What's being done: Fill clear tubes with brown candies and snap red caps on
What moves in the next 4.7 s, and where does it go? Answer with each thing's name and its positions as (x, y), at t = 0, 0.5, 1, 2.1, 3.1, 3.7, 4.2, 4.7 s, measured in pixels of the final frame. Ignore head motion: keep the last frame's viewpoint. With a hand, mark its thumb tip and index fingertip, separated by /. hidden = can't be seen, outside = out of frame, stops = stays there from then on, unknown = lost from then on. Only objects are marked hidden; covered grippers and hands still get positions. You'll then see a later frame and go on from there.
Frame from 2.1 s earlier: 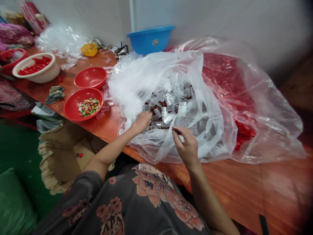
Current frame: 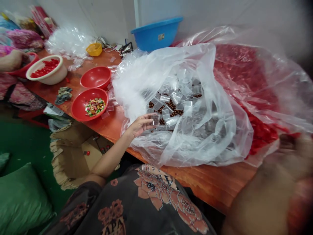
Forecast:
clear candy tube: (154, 119) (169, 128) (169, 130) (167, 131) (162, 134) (163, 139) stops
red snap cap: hidden (175, 119) (177, 122) (174, 119) (164, 125) (165, 130) (164, 128) (163, 128)
left hand: (153, 121)/(157, 115) (172, 133)/(175, 125) (173, 135)/(176, 127) (169, 131)/(173, 126) (159, 115)/(172, 120) (163, 119)/(174, 125) (159, 120)/(176, 128) (161, 119)/(170, 119)

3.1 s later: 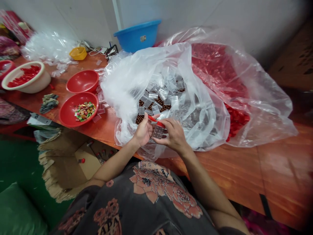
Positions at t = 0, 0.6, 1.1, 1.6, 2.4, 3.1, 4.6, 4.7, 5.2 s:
clear candy tube: (154, 129) (155, 134) (154, 133) (153, 134) (152, 134) (153, 140) (109, 125) stops
red snap cap: (155, 121) (156, 125) (155, 124) (154, 124) (155, 126) (154, 134) (113, 121) stops
left hand: (148, 111)/(161, 115) (152, 115)/(164, 119) (149, 116)/(165, 122) (150, 114)/(159, 114) (154, 120)/(165, 121) (154, 126)/(161, 126) (152, 123)/(151, 121) (154, 122)/(153, 120) (152, 116)/(150, 111)
right hand: (155, 136)/(158, 121) (152, 140)/(154, 125) (153, 140)/(152, 126) (151, 140)/(151, 126) (153, 139)/(161, 122) (150, 147)/(151, 130) (229, 122)/(232, 121) (240, 124)/(246, 124) (243, 130)/(256, 117)

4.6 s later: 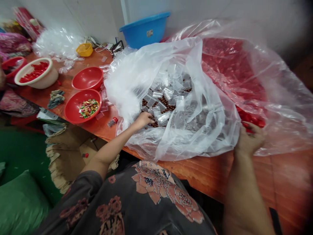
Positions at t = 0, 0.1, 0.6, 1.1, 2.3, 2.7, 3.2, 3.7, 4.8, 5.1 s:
clear candy tube: hidden hidden (150, 114) (153, 119) (160, 127) (161, 127) (162, 128) (159, 134) stops
red snap cap: hidden hidden (262, 129) (187, 122) (168, 126) (166, 123) (167, 124) (161, 126) (163, 125) (160, 127)
left hand: (154, 123)/(154, 121) (157, 122)/(156, 119) (155, 116)/(153, 110) (158, 124)/(159, 115) (164, 133)/(168, 124) (164, 130)/(165, 123) (165, 132)/(165, 125) (157, 118)/(166, 123) (161, 117)/(162, 132) (161, 120)/(161, 132)
right hand: (240, 126)/(243, 125) (253, 129)/(261, 130) (257, 137)/(274, 124) (193, 123)/(193, 116) (170, 124)/(167, 123) (161, 136)/(164, 118) (160, 136)/(163, 119) (156, 139)/(158, 123) (155, 142)/(160, 123) (154, 142)/(160, 125)

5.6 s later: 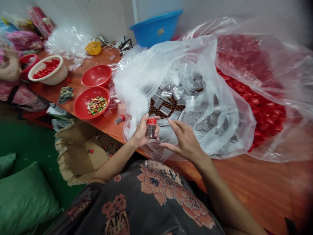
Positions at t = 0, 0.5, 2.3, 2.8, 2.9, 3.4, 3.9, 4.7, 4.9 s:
clear candy tube: (151, 131) (148, 134) (119, 120) stops
red snap cap: (152, 121) (150, 127) (123, 117) stops
clear candy tube: hidden hidden hidden (156, 108) (155, 110) (159, 114) (175, 124) (174, 126) (175, 129)
red snap cap: hidden hidden hidden hidden hidden (296, 134) (195, 118) (182, 121) (180, 123)
left hand: (150, 115)/(162, 120) (151, 121)/(152, 130) (164, 110)/(164, 108) (161, 110)/(160, 105) (161, 111)/(160, 106) (165, 116)/(164, 111) (181, 128)/(182, 120) (180, 129)/(180, 121) (181, 125)/(180, 123)
right hand: (161, 144)/(167, 120) (150, 146)/(152, 122) unknown

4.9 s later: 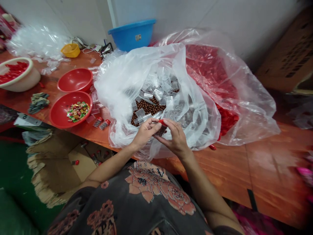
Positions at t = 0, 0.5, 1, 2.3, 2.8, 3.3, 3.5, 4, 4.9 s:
clear candy tube: (158, 129) (155, 131) (157, 135) (118, 125) (103, 118) (105, 129) stops
red snap cap: (161, 122) (162, 125) (159, 127) (122, 123) (105, 115) hidden hidden hidden hidden
clear candy tube: hidden hidden hidden hidden hidden hidden hidden (148, 107) (149, 115)
red snap cap: hidden hidden hidden hidden hidden hidden hidden (227, 127) (164, 110)
left hand: (161, 124)/(161, 122) (153, 117)/(160, 118) (151, 117)/(165, 127) (117, 121)/(121, 119) (108, 114)/(107, 111) (144, 112)/(145, 109) (148, 112)/(148, 108) (154, 110)/(153, 103) (152, 120)/(152, 111)
right hand: (157, 137)/(162, 120) (158, 137)/(169, 119) (151, 143)/(158, 121) (153, 139)/(158, 120) (225, 127)/(224, 122) (219, 122)/(217, 122) (220, 125)/(224, 121) (229, 126)/(234, 125) (164, 117)/(168, 101)

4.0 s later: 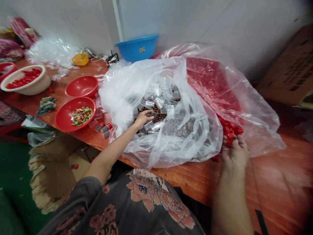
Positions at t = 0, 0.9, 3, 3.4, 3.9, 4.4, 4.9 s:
clear candy tube: (149, 115) (150, 123) (147, 136) (149, 138) (150, 138) (153, 142) (137, 139)
red snap cap: (230, 138) (164, 119) (148, 128) (151, 131) (155, 132) (154, 135) (138, 134)
left hand: (155, 118)/(154, 111) (152, 128)/(153, 120) (142, 123)/(150, 126) (147, 123)/(154, 122) (148, 124)/(156, 122) (153, 126)/(158, 136) (133, 129)/(140, 127)
right hand: (232, 138)/(237, 137) (164, 126)/(168, 111) (146, 143)/(147, 129) (148, 142)/(147, 129) (160, 133)/(162, 128) (147, 148)/(152, 129) (152, 149)/(157, 129)

